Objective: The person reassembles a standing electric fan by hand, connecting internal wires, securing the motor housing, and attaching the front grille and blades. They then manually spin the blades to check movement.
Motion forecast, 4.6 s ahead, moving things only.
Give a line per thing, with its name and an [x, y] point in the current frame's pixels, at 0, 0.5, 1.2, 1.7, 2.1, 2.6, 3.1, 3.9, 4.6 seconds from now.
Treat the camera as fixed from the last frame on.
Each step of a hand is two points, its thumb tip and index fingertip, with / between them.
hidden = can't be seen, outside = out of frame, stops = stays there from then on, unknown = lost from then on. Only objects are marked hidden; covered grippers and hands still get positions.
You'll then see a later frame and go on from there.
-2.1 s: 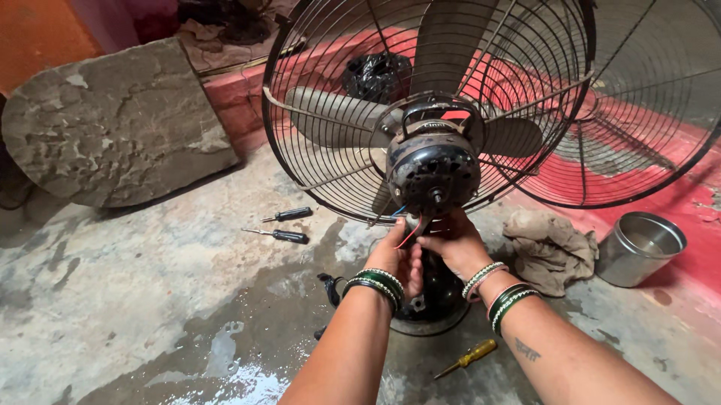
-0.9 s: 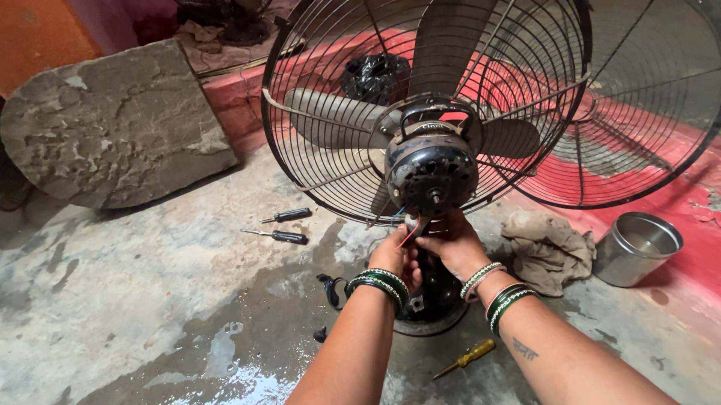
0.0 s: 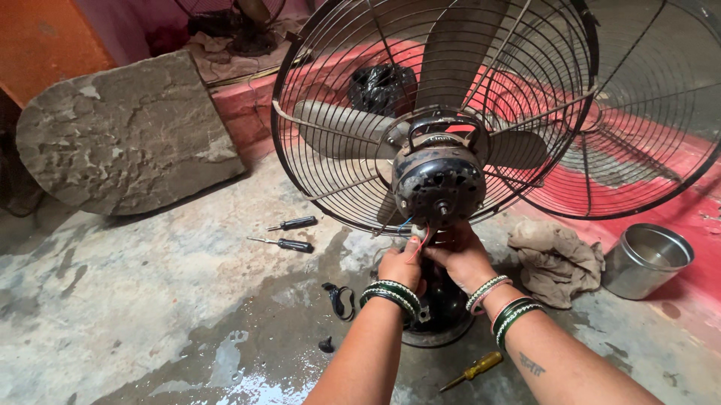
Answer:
left hand: [415, 233]/[414, 257] [417, 239]/[402, 252] [422, 241]/[416, 259] [422, 242]/[416, 261] [423, 244]/[410, 256] [426, 242]/[411, 250] [423, 241]/[405, 252] [421, 243]/[399, 247] [422, 248]/[399, 247]
right hand: [426, 251]/[436, 227] [425, 251]/[435, 226] [428, 250]/[433, 226] [429, 251]/[434, 225] [431, 251]/[435, 226] [428, 251]/[436, 228] [419, 261]/[420, 231] stops

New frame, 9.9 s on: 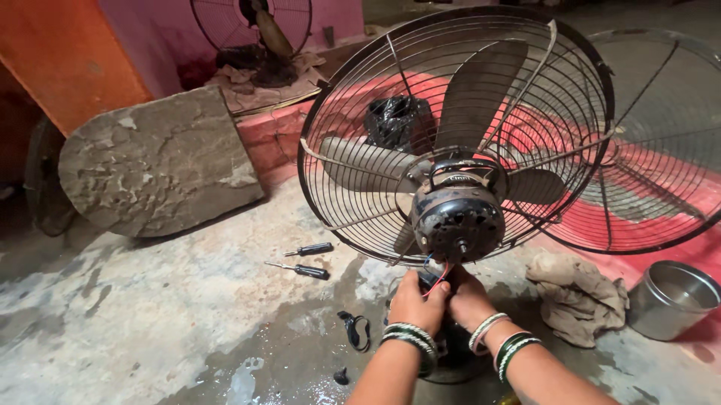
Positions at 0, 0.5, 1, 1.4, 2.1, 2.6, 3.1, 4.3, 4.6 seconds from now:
black rubber strip: [355, 330] [352, 318] [360, 317] [410, 275] [420, 305] [459, 317] [474, 311] [459, 277] [470, 290]
left hand: [444, 287]/[422, 285] [359, 332]/[340, 333] [358, 327]/[346, 327] [404, 280]/[394, 279] [412, 292]/[415, 290] [446, 336]/[442, 321] [453, 331]/[450, 319] [376, 256]/[375, 255] [379, 267]/[370, 260]
right hand: [434, 288]/[437, 261] [495, 277]/[480, 285] [484, 283]/[475, 294] [425, 306]/[427, 316] [432, 300]/[432, 312] [469, 284]/[455, 293] [485, 277]/[486, 271] [512, 267]/[523, 263] [528, 275]/[534, 270]

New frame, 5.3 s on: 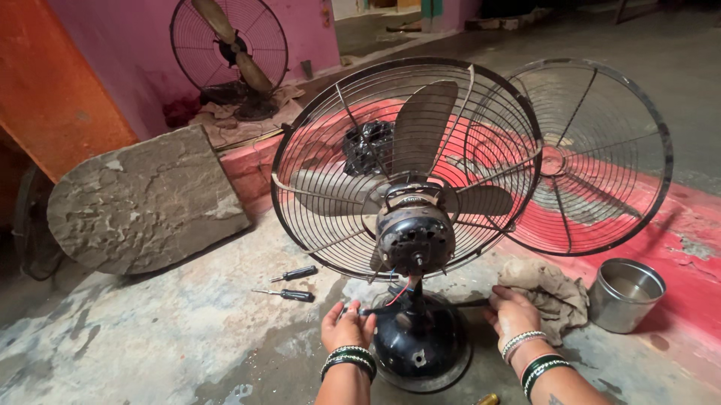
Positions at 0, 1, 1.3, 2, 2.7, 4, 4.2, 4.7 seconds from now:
black table fan: [413, 214] [413, 214] [413, 214] [413, 214] [413, 214] [421, 240] stops
black rubber strip: [464, 304] [407, 314] [412, 319] [433, 287] hidden [418, 306] stops
left hand: [350, 310]/[340, 305] [393, 315]/[385, 304] [400, 319]/[395, 309] [385, 289]/[387, 286] [400, 287]/[402, 285] [403, 310]/[403, 312] [406, 309]/[407, 313] [411, 307]/[407, 307]
right hand: [494, 298]/[494, 288] [409, 327]/[409, 309] [413, 335]/[406, 317] [461, 279]/[462, 278] [430, 300]/[422, 294] [431, 296]/[428, 296] [432, 300]/[428, 299] [430, 304]/[428, 307]

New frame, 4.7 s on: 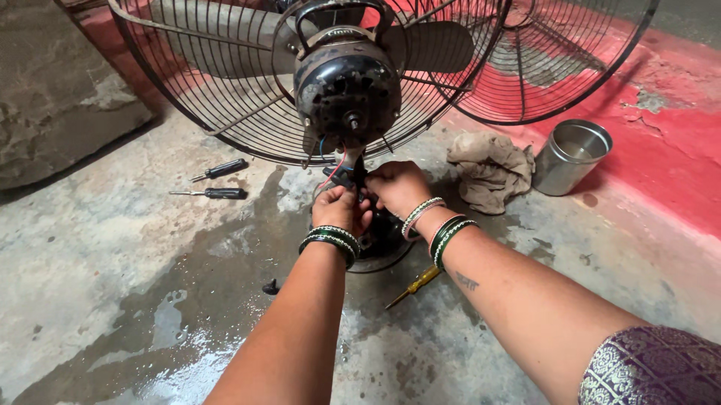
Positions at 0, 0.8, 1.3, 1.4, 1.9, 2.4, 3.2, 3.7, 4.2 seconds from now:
left hand: [351, 187]/[346, 188] [359, 180]/[336, 176] [359, 181]/[342, 172] [358, 182]/[343, 174] [362, 189]/[349, 182] [362, 186]/[345, 188] [353, 195]/[349, 191] [342, 195]/[340, 205] [339, 194]/[337, 202]
right hand: [370, 179]/[368, 183] [371, 185]/[368, 188] [365, 193]/[370, 178] [367, 189]/[371, 176] [378, 184]/[377, 177] [369, 194]/[370, 199] [355, 204]/[355, 209] [341, 206]/[339, 208] [328, 213]/[332, 209]

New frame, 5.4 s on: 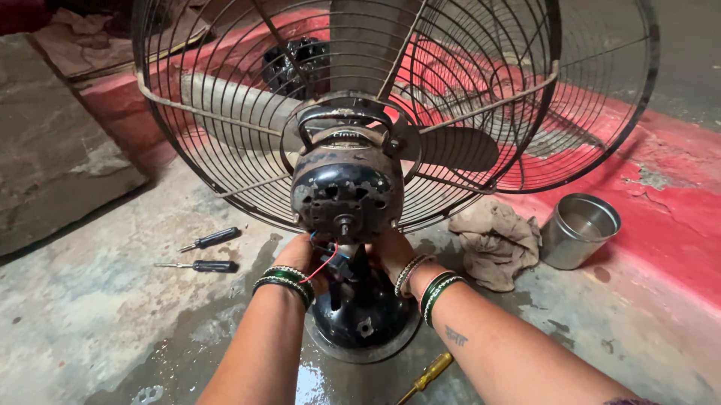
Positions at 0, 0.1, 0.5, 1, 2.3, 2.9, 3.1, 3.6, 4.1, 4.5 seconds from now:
black table fan: [347, 160] [348, 162] [349, 161] [346, 159] [358, 159] [361, 165] [360, 160] [357, 159] stops
left hand: [325, 233]/[337, 235] [327, 228]/[338, 230] [348, 220]/[353, 207] [341, 214]/[342, 214] [337, 246]/[346, 234] [337, 249]/[348, 233] [335, 248]/[345, 234] [365, 276]/[349, 243] [369, 275]/[357, 249] [360, 268]/[353, 252]
right hand: [366, 235]/[358, 235] [359, 233]/[354, 230] [366, 252]/[356, 244] [365, 252]/[359, 246] [369, 244]/[360, 239] [369, 252]/[364, 242] [369, 249]/[366, 241] [371, 248]/[366, 245] [369, 248]/[368, 243] [373, 254]/[372, 245]

